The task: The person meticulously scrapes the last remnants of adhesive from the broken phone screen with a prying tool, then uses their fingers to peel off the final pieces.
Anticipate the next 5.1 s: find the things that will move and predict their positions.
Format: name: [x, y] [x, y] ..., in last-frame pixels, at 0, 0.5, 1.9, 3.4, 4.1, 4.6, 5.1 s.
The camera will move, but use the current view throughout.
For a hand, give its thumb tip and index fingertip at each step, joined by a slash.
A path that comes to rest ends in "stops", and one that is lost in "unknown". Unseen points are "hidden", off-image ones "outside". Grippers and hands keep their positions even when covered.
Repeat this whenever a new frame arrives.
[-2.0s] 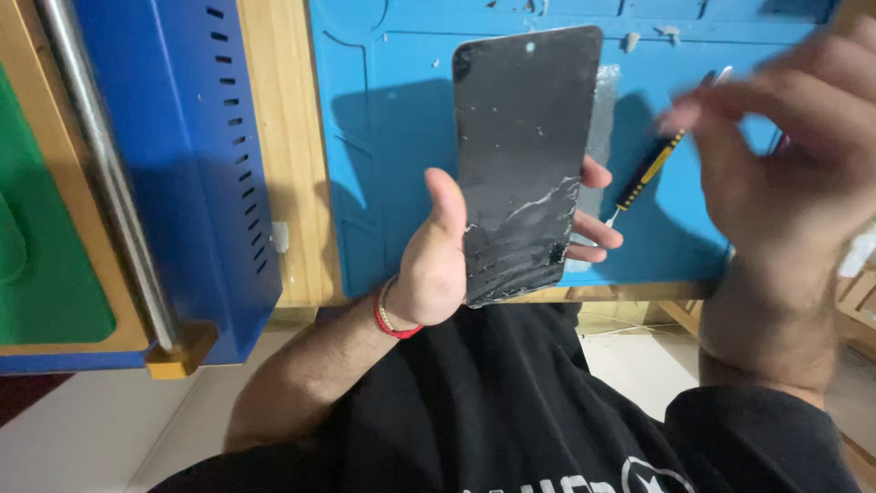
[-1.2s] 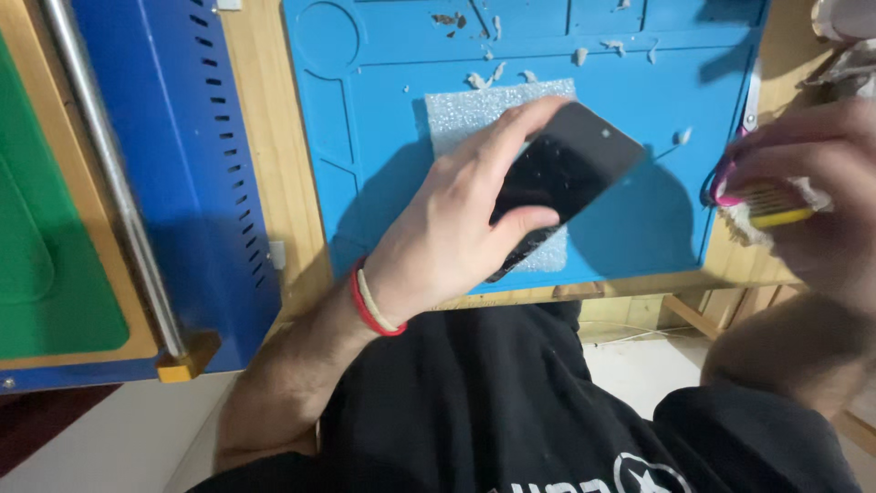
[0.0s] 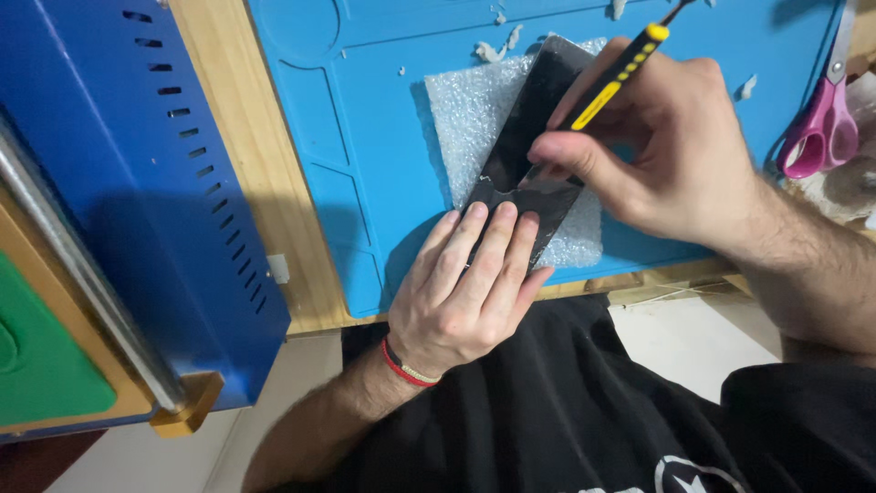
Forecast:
yellow and black prying tool: [609, 88] [613, 87] [617, 88] [665, 105] [675, 166] [683, 153] [692, 133]
right hand: [531, 145]/[561, 128] [534, 144]/[558, 132] [539, 146]/[569, 130] [575, 146]/[610, 131] [588, 173]/[639, 171] [598, 163]/[634, 161] [600, 157]/[635, 150]

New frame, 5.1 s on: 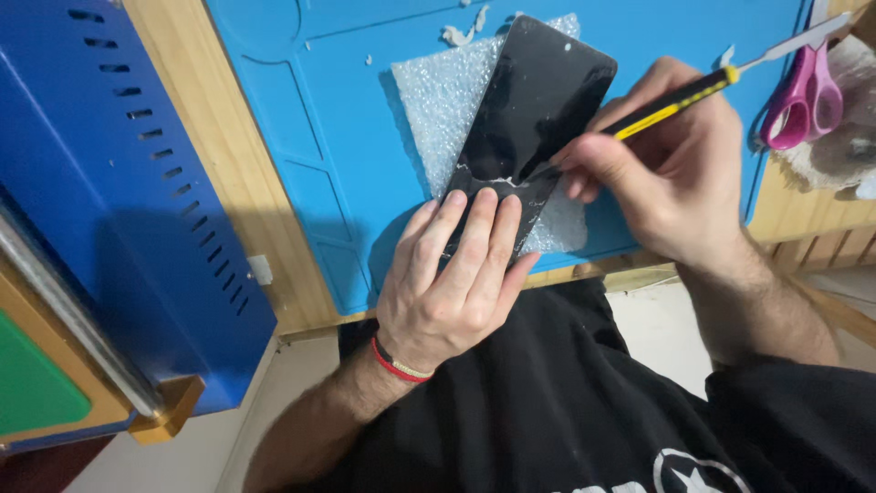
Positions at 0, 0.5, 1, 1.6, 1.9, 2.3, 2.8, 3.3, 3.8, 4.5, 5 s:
yellow and black prying tool: [662, 108] [676, 104] [692, 95] [691, 143] [689, 139] [697, 142] [684, 142] [698, 143] [712, 136] [719, 150] [718, 146]
right hand: [573, 139]/[609, 130] [588, 127]/[628, 121] [607, 116]/[642, 117] [604, 140]/[652, 147] [603, 148]/[645, 146] [610, 150]/[660, 153] [597, 158]/[640, 155] [611, 156]/[658, 151] [630, 140]/[667, 142] [629, 147]/[676, 149] [623, 146]/[673, 143]

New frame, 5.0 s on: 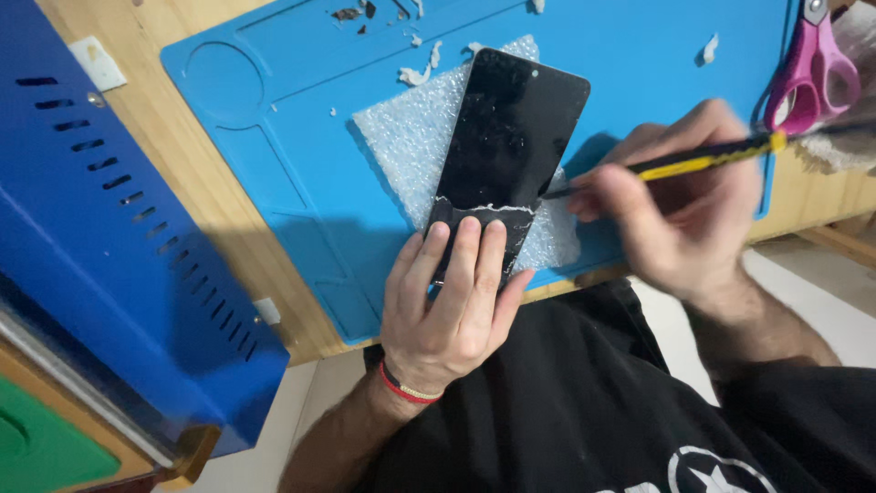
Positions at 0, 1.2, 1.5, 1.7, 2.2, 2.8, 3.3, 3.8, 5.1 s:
yellow and black prying tool: [698, 160] [681, 160] [651, 178] [758, 124] [635, 126] stops
left hand: [531, 270]/[498, 228] [532, 272]/[499, 229] [532, 274]/[500, 229] [531, 275]/[498, 228] [516, 278]/[493, 230] [506, 283]/[490, 231] stops
right hand: [598, 168]/[650, 160] [584, 172]/[639, 168] [562, 189]/[612, 184] [660, 147]/[702, 115] [551, 224]/[544, 217] [546, 195]/[532, 215] [546, 200]/[597, 182] [532, 195]/[521, 214] [502, 197]/[505, 202]

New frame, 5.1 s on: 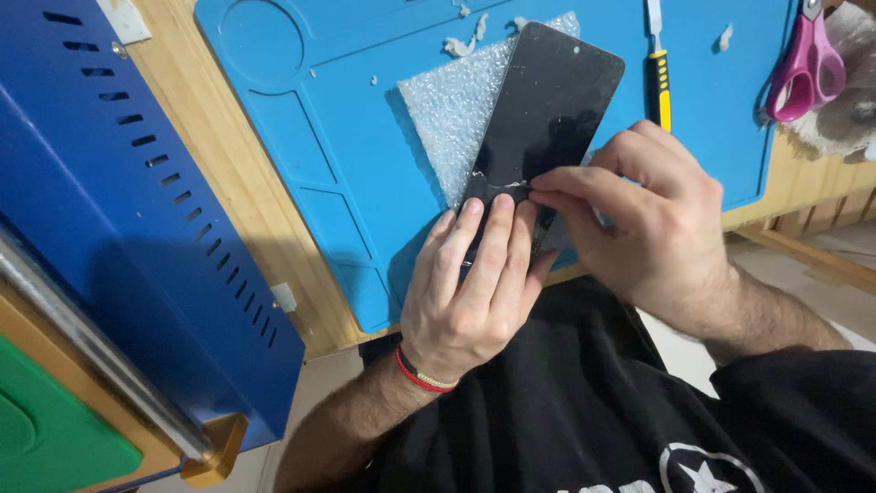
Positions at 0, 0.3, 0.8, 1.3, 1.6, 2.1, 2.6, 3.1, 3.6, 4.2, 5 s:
left hand: [550, 254]/[525, 210] [543, 249]/[525, 210] [527, 256]/[517, 235] [512, 244]/[514, 250] [554, 259]/[520, 236] [540, 262]/[519, 228] [524, 245]/[514, 234] [544, 247]/[514, 234] [555, 263]/[518, 236] [532, 257]/[512, 243] [546, 257]/[511, 238]
right hand: [537, 174]/[542, 177] [571, 174]/[554, 193] [543, 165]/[532, 185] [584, 181]/[560, 199] [565, 172]/[554, 182] [539, 186]/[526, 199] [571, 191]/[551, 186] [569, 214]/[551, 204] [549, 195]/[539, 180] [537, 173]/[534, 191] [565, 188]/[525, 156]

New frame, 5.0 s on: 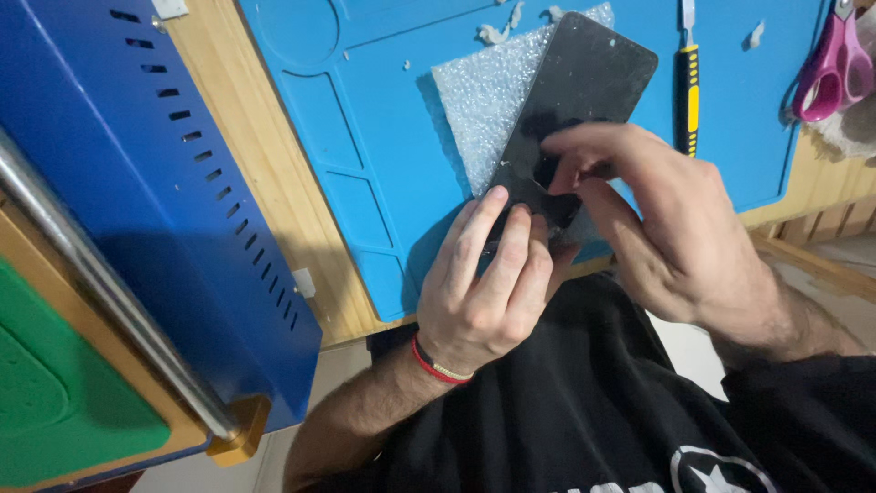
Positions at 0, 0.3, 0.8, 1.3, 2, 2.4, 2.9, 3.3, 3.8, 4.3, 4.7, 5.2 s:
left hand: [573, 247]/[536, 227] [533, 239]/[529, 238] [538, 234]/[535, 226] [538, 234]/[534, 228] [538, 234]/[534, 225] [540, 228]/[532, 230] [565, 248]/[533, 236] [550, 240]/[536, 218] [566, 263]/[540, 224] [577, 263]/[549, 226] [598, 276]/[555, 228] [573, 255]/[545, 245]
right hand: [594, 177]/[554, 145] [531, 215]/[548, 165] [567, 175]/[573, 184] [565, 191]/[577, 173] [559, 178]/[567, 183] [576, 184]/[585, 197] [523, 207]/[534, 176] [554, 181]/[549, 190] [566, 197]/[607, 140] [705, 148]/[821, 85] [865, 160]/[791, 175] [826, 99]/[764, 89]

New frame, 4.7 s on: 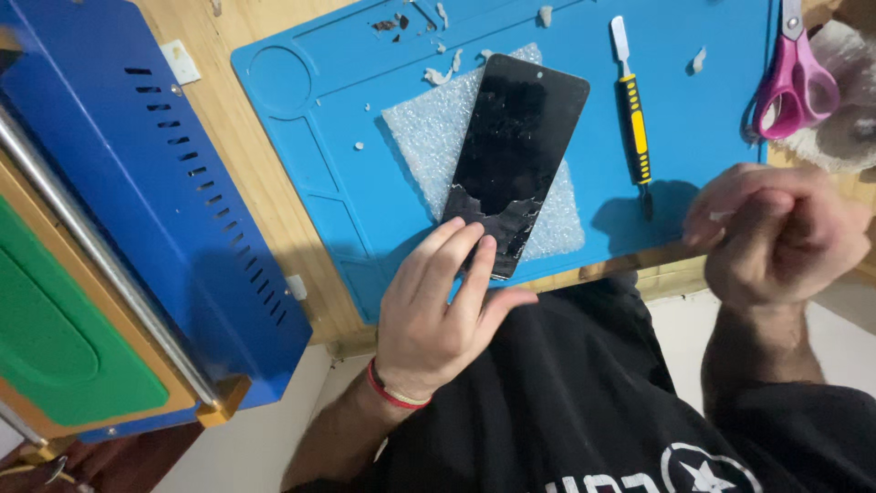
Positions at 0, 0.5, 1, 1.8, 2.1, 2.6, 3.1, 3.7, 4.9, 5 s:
yellow and black prying tool: [635, 130] [635, 130] [635, 130] [557, 119] [553, 131] [551, 123] [555, 124] [552, 139] [569, 137] [584, 148]
left hand: [539, 290]/[493, 246] [508, 270]/[480, 260] [472, 259]/[470, 259] [459, 262]/[467, 258] stops
right hand: [771, 187]/[723, 199] [766, 124]/[705, 116] [626, 134]/[717, 63] [493, 150]/[512, 131] [485, 163]/[499, 150] [481, 154]/[497, 145] [483, 154]/[499, 148] [483, 177]/[500, 165] [496, 169]/[509, 170] [519, 159]/[533, 150]

